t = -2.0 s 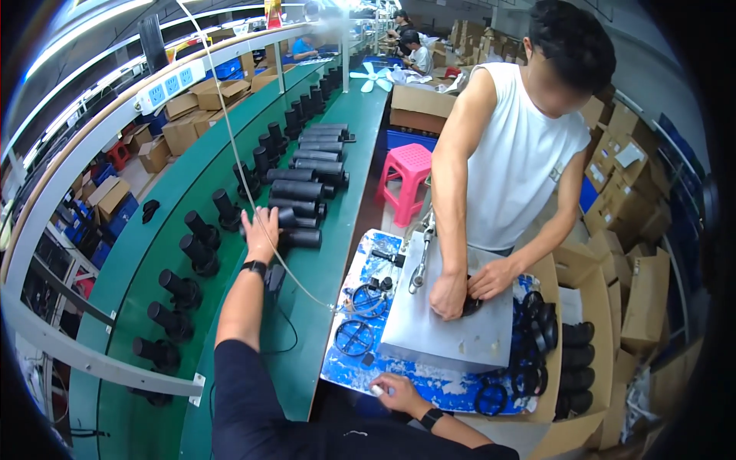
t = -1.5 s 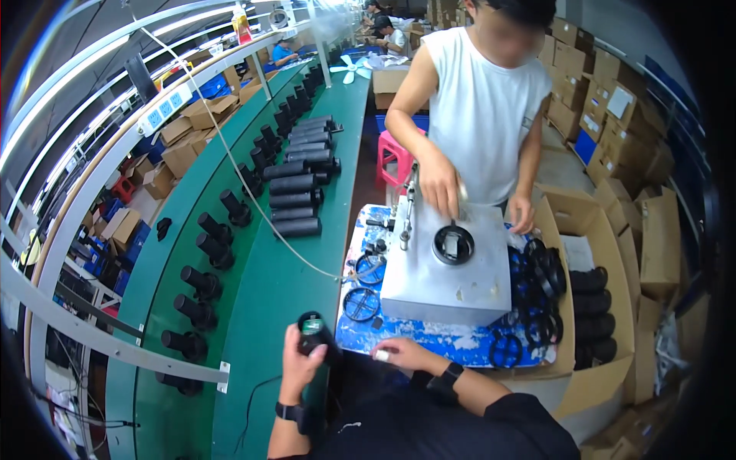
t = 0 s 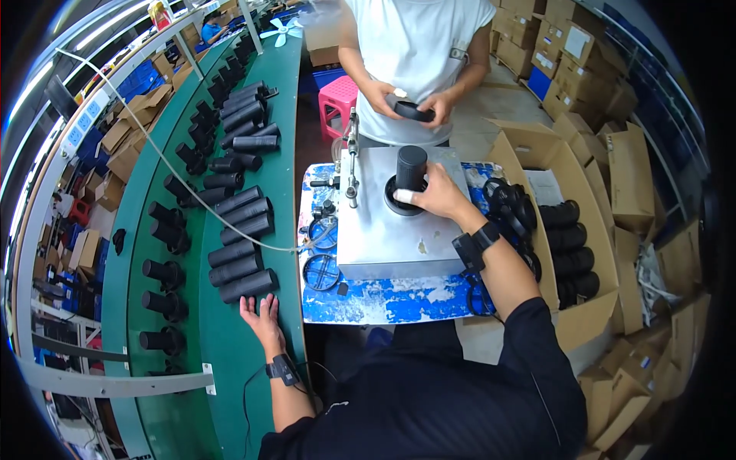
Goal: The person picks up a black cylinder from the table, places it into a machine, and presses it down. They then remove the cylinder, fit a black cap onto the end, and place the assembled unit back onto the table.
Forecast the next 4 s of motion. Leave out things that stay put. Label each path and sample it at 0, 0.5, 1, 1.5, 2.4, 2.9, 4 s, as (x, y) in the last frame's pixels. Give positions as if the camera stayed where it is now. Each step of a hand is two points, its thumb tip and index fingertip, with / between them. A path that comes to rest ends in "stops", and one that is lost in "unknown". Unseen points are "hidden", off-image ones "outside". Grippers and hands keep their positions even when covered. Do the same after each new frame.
black cylinder: (409, 175) (412, 175) (412, 175) (412, 176) (279, 351) (161, 405) (163, 359)
black cylinder: (250, 286) (241, 311) (241, 311) (241, 311) (241, 311) (241, 311) (286, 305)
left hand: (263, 300)/(244, 297) (289, 275)/(276, 260) (324, 185)/(321, 176) (321, 186)/(318, 180) (332, 341)/(288, 303) (159, 399)/(148, 410) (294, 334)/(270, 312)
right hand: (402, 194)/(418, 166) (406, 198)/(411, 165) (406, 196)/(412, 165) (404, 194)/(418, 168) (336, 338)/(316, 307) (372, 311)/(369, 307) (366, 321)/(360, 307)

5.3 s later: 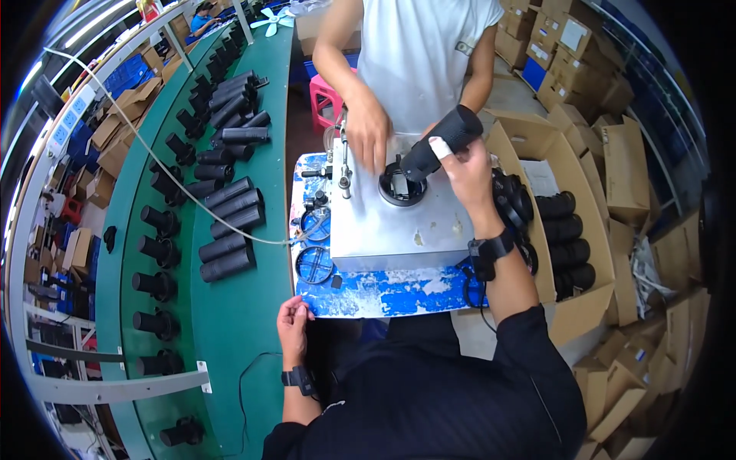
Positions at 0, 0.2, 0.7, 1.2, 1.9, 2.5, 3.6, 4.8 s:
black cylinder: (442, 143) (419, 153) (408, 165) (408, 167) (310, 305) (134, 420) hidden hidden
black cylinder: (228, 264) (228, 264) (228, 264) (228, 264) (228, 264) (228, 264) (232, 279) (391, 312)
left hand: (301, 307)/(300, 297) (301, 306)/(300, 296) (308, 284)/(307, 273) (312, 173)/(305, 162) (308, 325)/(287, 299) (127, 421)/(120, 430) (245, 371)/(233, 364) (348, 304)/(376, 315)
right hand: (431, 148)/(443, 133) (410, 157)/(429, 140) (399, 181)/(410, 148) (394, 182)/(408, 153) (352, 293)/(336, 243) (356, 298)/(351, 291) (261, 285)/(251, 263) (392, 331)/(389, 296)

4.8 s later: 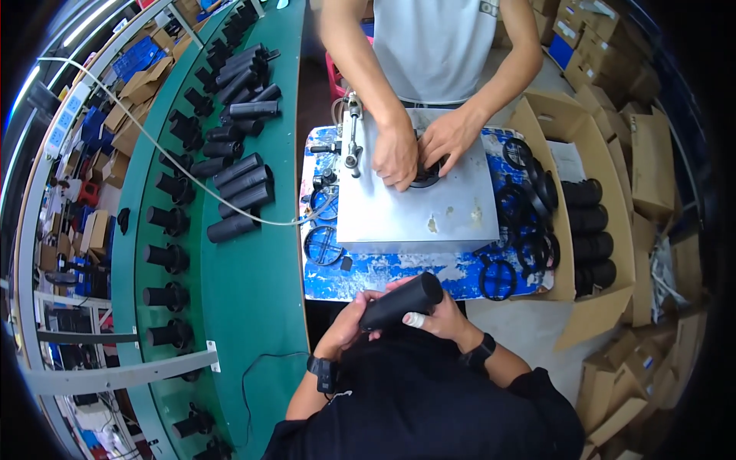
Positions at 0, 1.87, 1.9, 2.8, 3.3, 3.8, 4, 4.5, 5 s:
black cylinder: (399, 302) (421, 145) (419, 144) (413, 148) (291, 337) (148, 382) (161, 358) hidden hidden
left hand: (356, 289)/(386, 301) (328, 150)/(328, 142) (327, 150)/(326, 142) (301, 242)/(298, 227) (310, 342)/(281, 319) (142, 383)/(136, 394) (156, 349)/(141, 354) (160, 404)/(157, 405) (230, 239)/(214, 217)
right hand: (398, 323)/(398, 285) (409, 161)/(430, 122) (408, 161)/(429, 123) (414, 152)/(425, 122) (313, 341)/(289, 311) (358, 290)/(352, 282) (361, 292)/(356, 286) (365, 288)/(360, 284) (356, 294)/(353, 291)

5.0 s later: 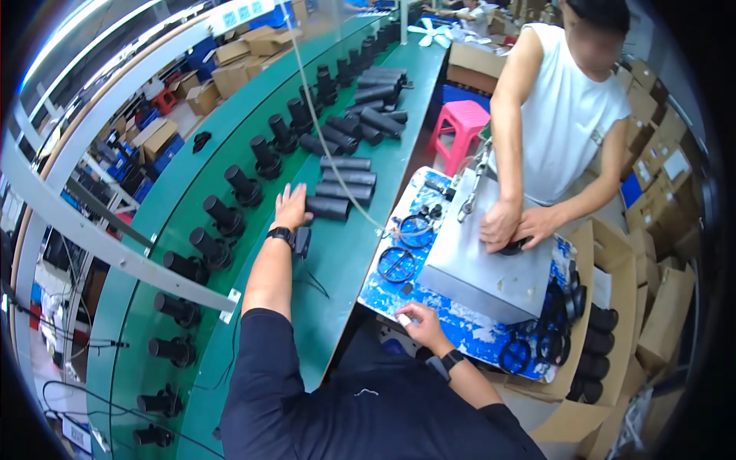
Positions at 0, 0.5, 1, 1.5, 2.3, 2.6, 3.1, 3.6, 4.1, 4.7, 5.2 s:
black cylinder: (325, 208) (331, 261) (486, 277) (535, 236) (516, 221) (515, 223) (514, 224) (516, 223) (400, 301) (143, 318) hidden
left hand: (312, 213)/(311, 187) (307, 248)/(322, 230) (449, 288)/(453, 258) (465, 275)/(462, 245) (416, 254)/(416, 237) (428, 209)/(432, 197) (435, 192)/(433, 180) (422, 212)/(420, 193) (389, 317)/(380, 278) (136, 308)/(120, 310) (150, 312)/(134, 311)
right hand: (401, 317)/(400, 314) (397, 297)/(397, 283) (474, 282)/(470, 255) (538, 233)/(541, 224) (507, 228)/(526, 206) (506, 236)/(522, 212) (507, 233)/(530, 216) (512, 231)/(532, 217) (402, 317)/(417, 275) (414, 316)/(414, 310) (416, 318)/(415, 316)

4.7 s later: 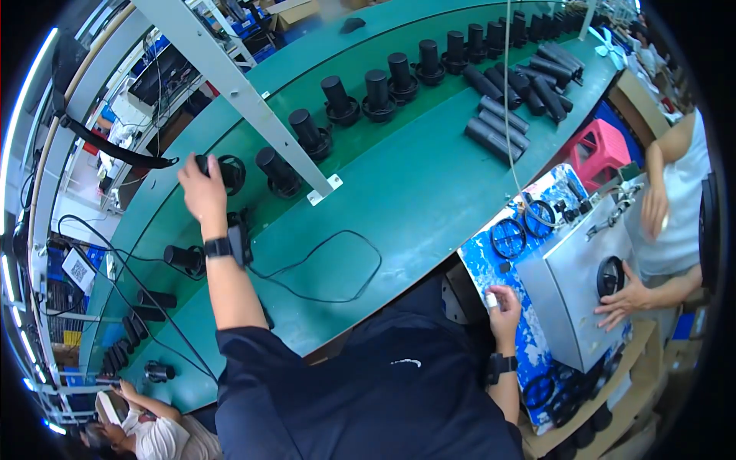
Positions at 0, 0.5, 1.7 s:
black cylinder: (493, 140) (493, 140) (462, 225)
left hand: (212, 159)/(192, 156) (228, 167)/(208, 161) (422, 215)/(435, 225)
right hand: (489, 295)/(492, 290) (489, 299)/(490, 296) (484, 287)/(491, 271)

